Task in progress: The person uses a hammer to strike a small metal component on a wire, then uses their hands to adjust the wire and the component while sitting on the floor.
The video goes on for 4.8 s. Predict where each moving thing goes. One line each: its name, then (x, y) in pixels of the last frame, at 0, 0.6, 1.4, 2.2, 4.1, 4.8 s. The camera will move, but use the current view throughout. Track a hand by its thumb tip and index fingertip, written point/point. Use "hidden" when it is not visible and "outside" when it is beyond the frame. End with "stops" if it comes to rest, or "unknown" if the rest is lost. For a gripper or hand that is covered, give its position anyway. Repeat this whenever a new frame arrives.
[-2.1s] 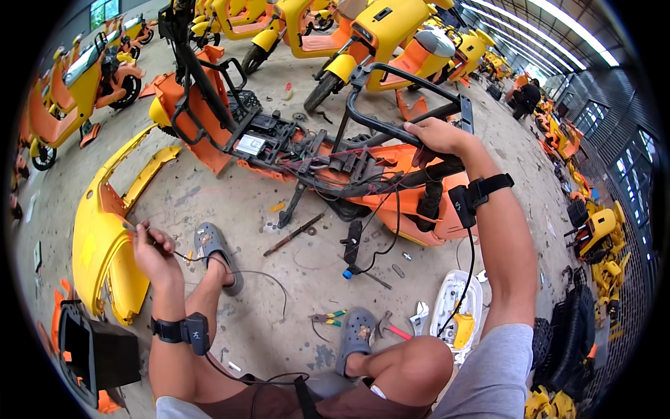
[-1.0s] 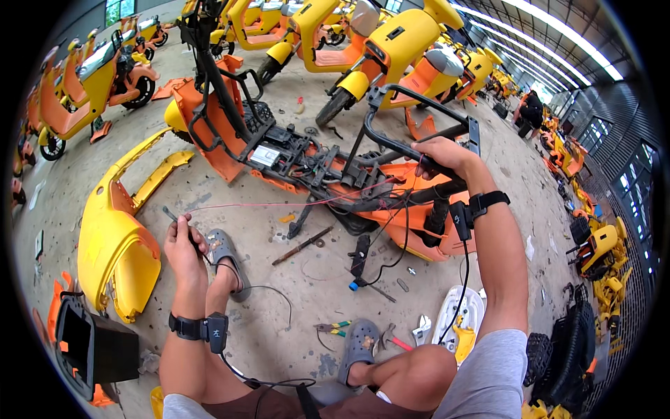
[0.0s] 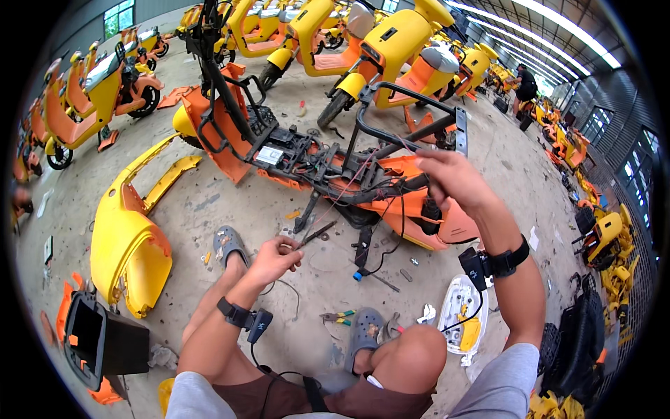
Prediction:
black cable with connector and thin red wire: (293, 251) (400, 235) (385, 287) (326, 250) (162, 259) (146, 331)
left hand: (301, 252)/(298, 247) (396, 206)/(402, 209) (381, 285)/(384, 286) (322, 261)/(331, 244) unknown
right hand: (420, 162)/(416, 163) (401, 328)/(403, 323) (413, 190)/(393, 199) (335, 258)/(331, 251) (310, 236)/(310, 227) (415, 297)/(417, 290)

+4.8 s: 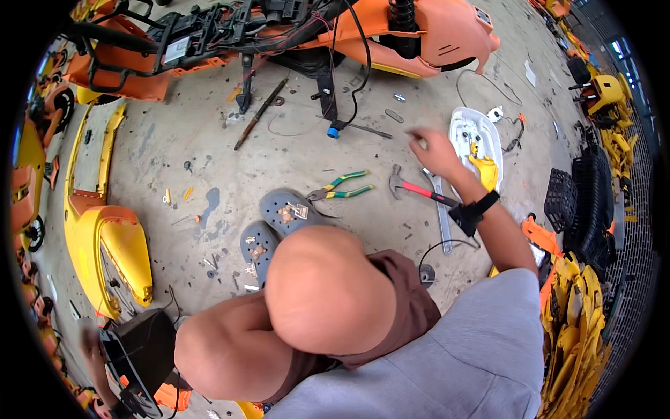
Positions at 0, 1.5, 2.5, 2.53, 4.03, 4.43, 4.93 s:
red-handled claw hammer: (421, 191) (287, 151) (310, 166) (310, 165) (262, 160) stops
black cable with connector and thin red wire: (157, 311) (227, 192) (229, 213) (229, 213) (239, 196) stops
left hand: (92, 330)/(91, 327) (233, 199)/(219, 183) (231, 217)/(230, 218) (232, 216)/(230, 217) (237, 195)/(236, 203) stops
right hand: (413, 147)/(414, 137) (289, 162)/(287, 153) (316, 178)/(319, 180) (317, 179)/(319, 180) (276, 168)/(287, 170) (277, 171)/(290, 175) (278, 167)/(288, 169)

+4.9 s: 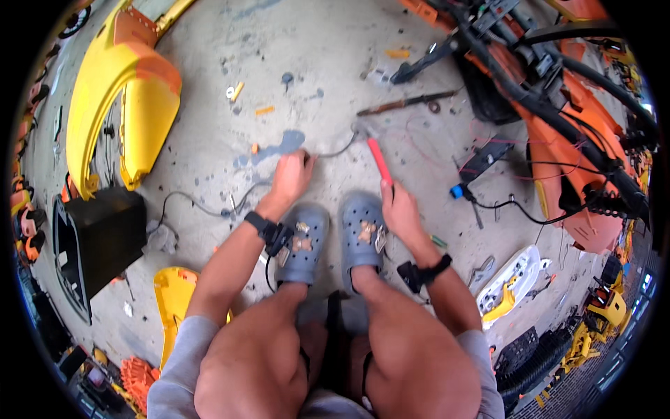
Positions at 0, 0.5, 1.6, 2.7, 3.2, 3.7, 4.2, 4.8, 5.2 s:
red-handled claw hammer: (380, 164) (382, 163) (387, 149) (420, 142) (432, 146) (412, 154) (379, 162) stops
right hand: (387, 181)/(390, 185) (389, 180)/(391, 188) (394, 173)/(394, 180) (397, 173)/(394, 178) (405, 175)/(403, 184) (393, 182)/(393, 190) (392, 180)/(394, 186) (384, 185)/(386, 192) (386, 182)/(389, 185)

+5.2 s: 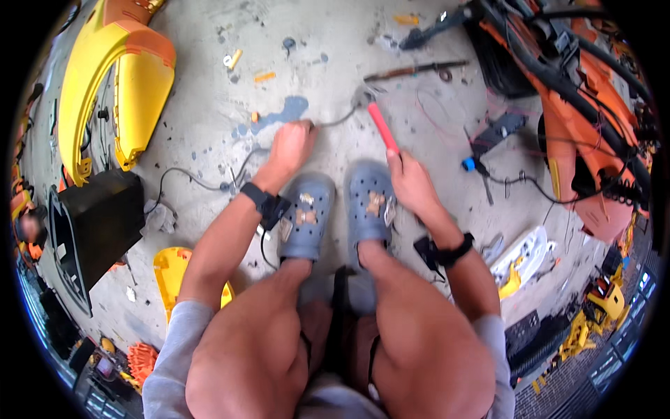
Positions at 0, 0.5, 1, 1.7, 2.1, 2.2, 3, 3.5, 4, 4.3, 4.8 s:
red-handled claw hammer: (384, 131) (377, 131) (398, 107) (440, 114) (470, 89) (424, 115) (438, 106) (403, 92) (380, 134) (399, 118) (377, 130)
black cable with connector and thin red wire: (317, 126) (314, 128) (315, 139) stops
left hand: (319, 124)/(311, 126) (315, 131)/(307, 136) (312, 142)/(307, 143) (321, 146)/(314, 147) (316, 144)/(308, 147) stops
right hand: (395, 150)/(397, 154) (388, 151)/(392, 157) (404, 137)/(409, 139) (410, 143)/(410, 149) (434, 132)/(419, 145) (411, 144)/(410, 153) (430, 141)/(416, 154) (410, 130)/(410, 145) (392, 160)/(399, 163) (393, 149)/(399, 150) (388, 153)/(395, 156)

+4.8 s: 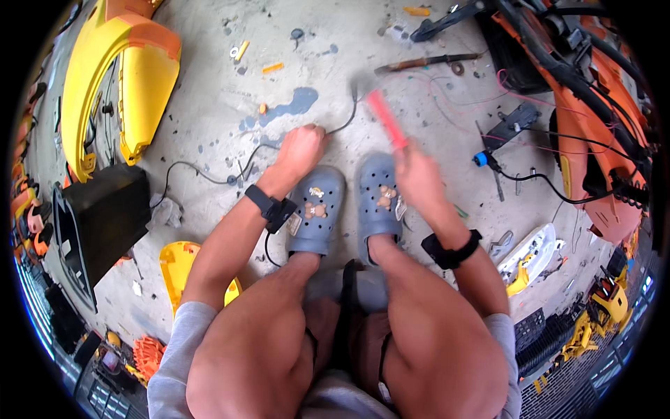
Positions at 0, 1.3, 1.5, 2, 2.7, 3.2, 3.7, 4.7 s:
red-handled claw hammer: (388, 123) (455, 62) (392, 116) (388, 106) (452, 71) (457, 94) (422, 101) (433, 157)
right hand: (400, 146)/(406, 149) (420, 109)/(414, 113) (399, 133)/(406, 137) (397, 133)/(404, 130) (415, 121)/(416, 120) (420, 124)/(424, 123) (408, 134)/(414, 134) (416, 168)/(421, 165)

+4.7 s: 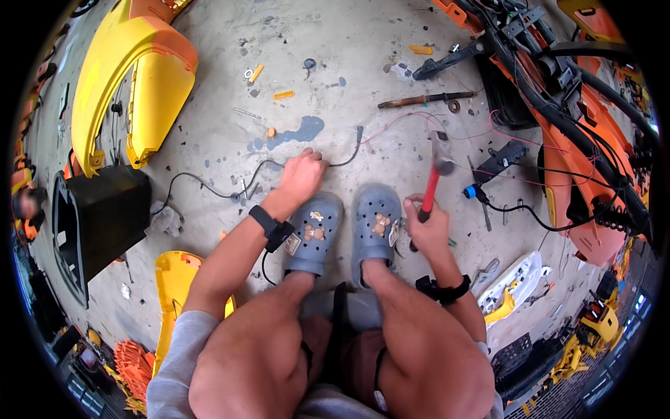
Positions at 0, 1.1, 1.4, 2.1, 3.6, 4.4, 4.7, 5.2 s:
red-handled claw hammer: (430, 191) (435, 139) (404, 152) (420, 136) (418, 146) (409, 151) (394, 164) (404, 162)
right hand: (414, 200)/(419, 197) (416, 159)/(419, 161) (408, 169)/(404, 178) (412, 159)/(408, 171) (420, 166)/(413, 188) (417, 160)/(415, 178) (408, 176)/(408, 188) (409, 174)/(409, 187)

